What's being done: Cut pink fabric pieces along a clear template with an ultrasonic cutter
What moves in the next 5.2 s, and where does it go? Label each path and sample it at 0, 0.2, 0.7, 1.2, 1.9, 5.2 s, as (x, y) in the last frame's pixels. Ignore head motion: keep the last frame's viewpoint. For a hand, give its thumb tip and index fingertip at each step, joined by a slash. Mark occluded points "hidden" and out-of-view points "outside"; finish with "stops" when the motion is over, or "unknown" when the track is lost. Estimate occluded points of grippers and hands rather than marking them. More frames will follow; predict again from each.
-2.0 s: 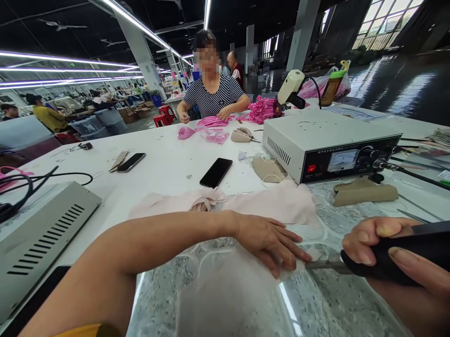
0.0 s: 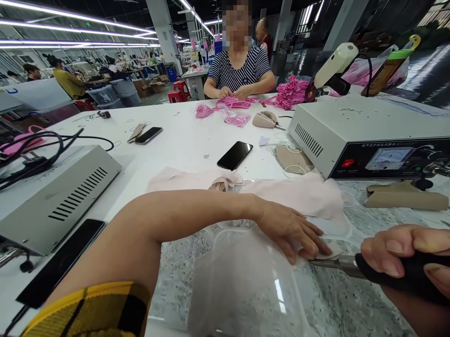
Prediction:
sheer pale pink fabric piece: (243, 284) (242, 283) (241, 283) (240, 284) (240, 277) (285, 276)
left hand: (293, 269)/(292, 261) (295, 268)/(293, 261) (296, 268)/(294, 262) (296, 268)/(294, 261) (294, 267)/(293, 263) (241, 304)/(263, 289)
right hand: (418, 261)/(423, 258) (419, 265)/(427, 263) (417, 270)/(439, 278) unknown

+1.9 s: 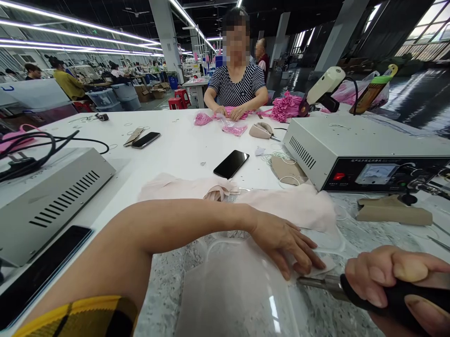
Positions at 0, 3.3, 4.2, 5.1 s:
black handheld ultrasonic cutter: (406, 301) hidden outside outside
sheer pale pink fabric piece: (233, 294) (280, 293) (281, 307) (273, 299)
left hand: (288, 284)/(288, 279) (233, 325)/(256, 308) (277, 331)/(283, 299) (272, 320)/(280, 295)

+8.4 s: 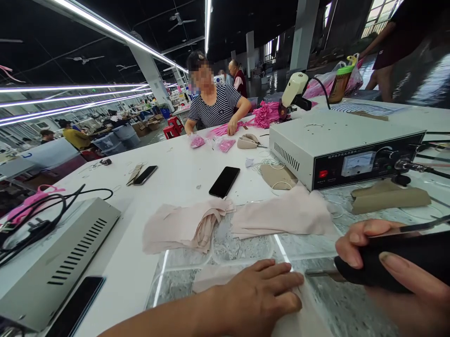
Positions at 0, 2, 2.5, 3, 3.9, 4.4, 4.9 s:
black handheld ultrasonic cutter: (404, 259) hidden hidden outside outside outside outside
sheer pale pink fabric piece: (278, 314) (282, 313) (285, 322) (288, 312) (290, 315) (296, 321) (287, 317)
left hand: (282, 320)/(291, 305) (282, 315)/(296, 309) (286, 304)/(310, 295) (288, 300)/(310, 297) (290, 301)/(310, 293) (300, 310)/(317, 303) (300, 313)/(315, 304)

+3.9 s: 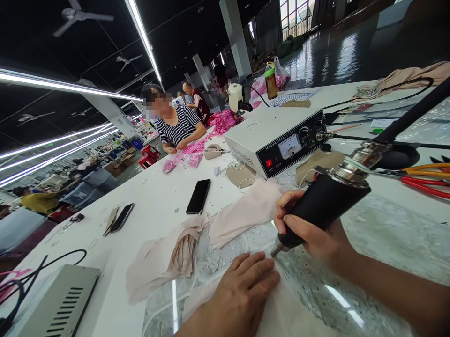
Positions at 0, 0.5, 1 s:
left hand: (266, 295)/(280, 279) (272, 300)/(285, 286) (274, 303)/(286, 288)
right hand: (285, 214)/(287, 208) (282, 214)/(285, 212) (291, 223)/(297, 212)

